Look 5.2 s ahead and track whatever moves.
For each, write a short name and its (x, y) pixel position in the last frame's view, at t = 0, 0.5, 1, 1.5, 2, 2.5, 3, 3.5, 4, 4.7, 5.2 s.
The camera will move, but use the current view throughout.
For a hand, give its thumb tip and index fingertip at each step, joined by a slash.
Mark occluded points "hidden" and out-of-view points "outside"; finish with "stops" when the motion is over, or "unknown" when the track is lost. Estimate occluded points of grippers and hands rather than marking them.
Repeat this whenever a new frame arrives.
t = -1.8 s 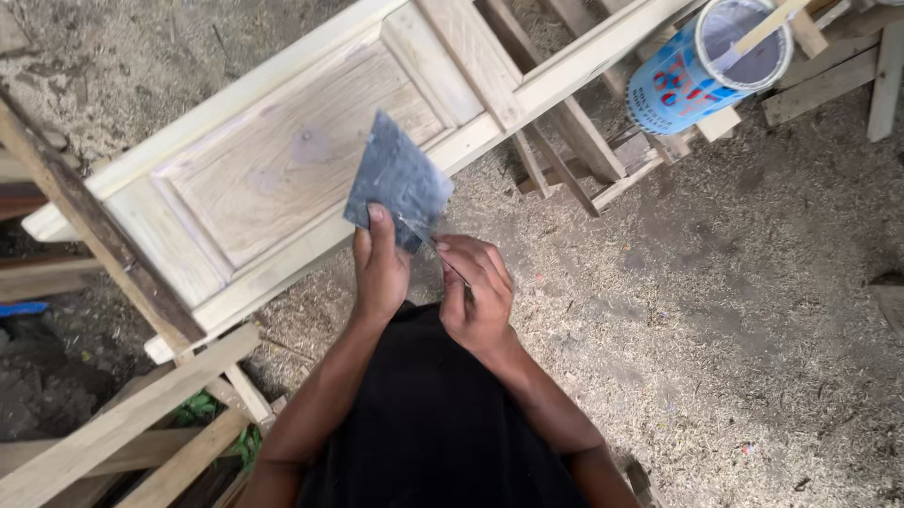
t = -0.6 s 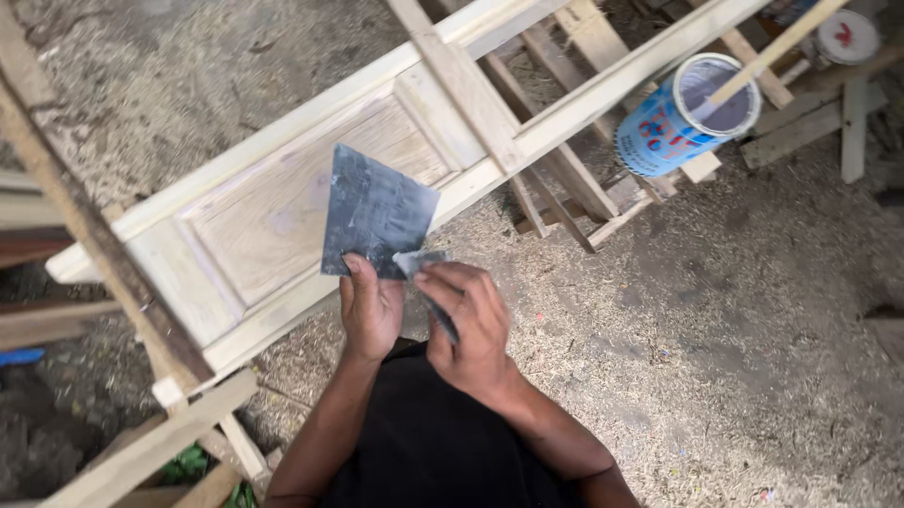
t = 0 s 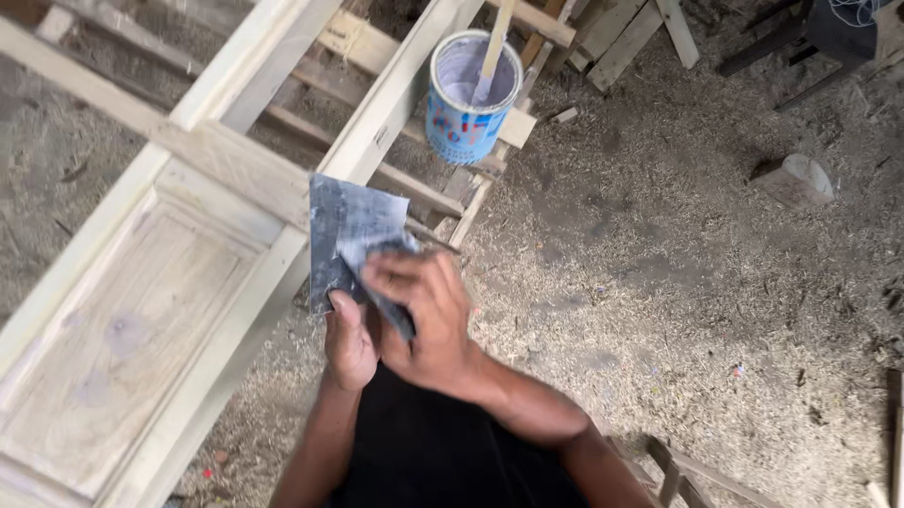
large metal scraper blade: (350, 233) (528, 116) (586, 65) (610, 34) outside outside outside outside outside outside outside
small metal scraper blade: (379, 277) (542, 160) (626, 63) outside outside outside outside outside outside outside outside
left hand: (334, 300)/(381, 257) (506, 145)/(539, 144) (569, 103)/(598, 91) (614, 75)/(623, 61) outside outside outside outside outside outside outside
right hand: (386, 297)/(375, 276) (541, 171)/(544, 136) (622, 87)/(629, 44) outside outside outside outside outside outside outside outside

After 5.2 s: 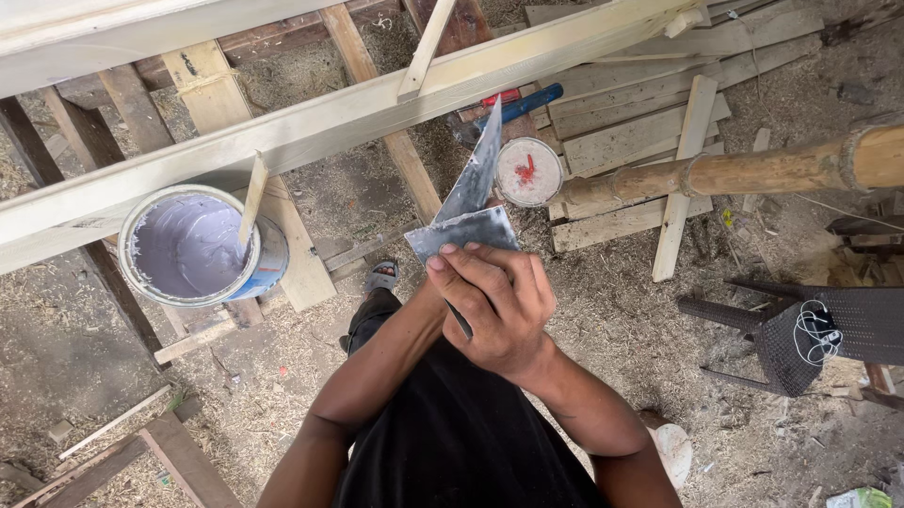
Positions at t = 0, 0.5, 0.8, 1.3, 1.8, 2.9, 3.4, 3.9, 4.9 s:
large metal scraper blade: (476, 172) (480, 241) (471, 226) (466, 239) (491, 244) (475, 226) (468, 190) (473, 243) (513, 247)
small metal scraper blade: (463, 251) (512, 199) (529, 181) (573, 198) (566, 170) (519, 231) (544, 260) (571, 244) (573, 178)
left hand: (483, 218)/(490, 218) (487, 228)/(498, 260) (467, 216)/(474, 251) (452, 227)/(462, 217) (477, 244)/(488, 229) (467, 217)/(476, 202) (448, 196)/(457, 179) (463, 212)/(467, 211) (500, 246)/(511, 230)
right hand: (447, 276)/(435, 262) (509, 228)/(498, 201) (518, 193)/(534, 173) (601, 165)/(621, 143) (585, 133)/(608, 122) (533, 199)/(566, 190) (548, 254)/(560, 230) (554, 283)/(552, 276) (595, 164)/(601, 163)

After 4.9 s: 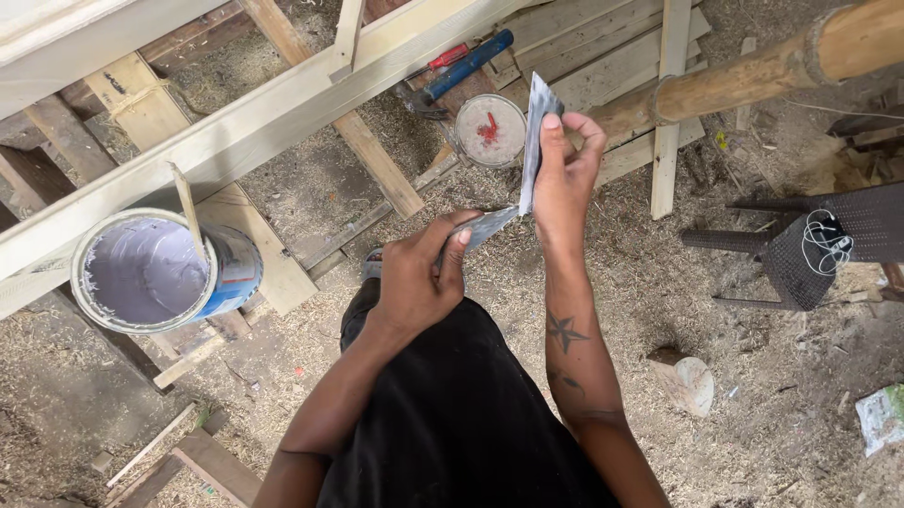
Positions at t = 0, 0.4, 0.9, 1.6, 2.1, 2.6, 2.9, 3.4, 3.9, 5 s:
large metal scraper blade: (482, 229) (474, 232) (467, 236) (447, 189) (436, 218) (432, 232) (396, 235) (383, 284) (408, 205) (371, 122)
small metal scraper blade: (538, 141) (526, 158) (512, 210) (576, 236) (514, 237) (494, 236) (510, 220) (459, 207) (484, 288) (408, 160)
left hand: (468, 230)/(477, 212) (446, 243)/(468, 213) (447, 243)/(464, 218) (449, 226)/(484, 207) (446, 268)/(474, 246) (426, 281)/(458, 267) (388, 266)/(419, 245) (378, 294)/(381, 279) (390, 193)/(393, 199) (316, 187)/(328, 190)
right hand: (556, 122)/(565, 119) (540, 139)/(558, 134) (523, 195)/(542, 197) (586, 246)/(590, 237) (537, 244)/(523, 239) (506, 239)/(493, 232) (517, 217)/(517, 215) (465, 198)/(470, 197) (498, 282)/(495, 282) (418, 266)/(426, 259)

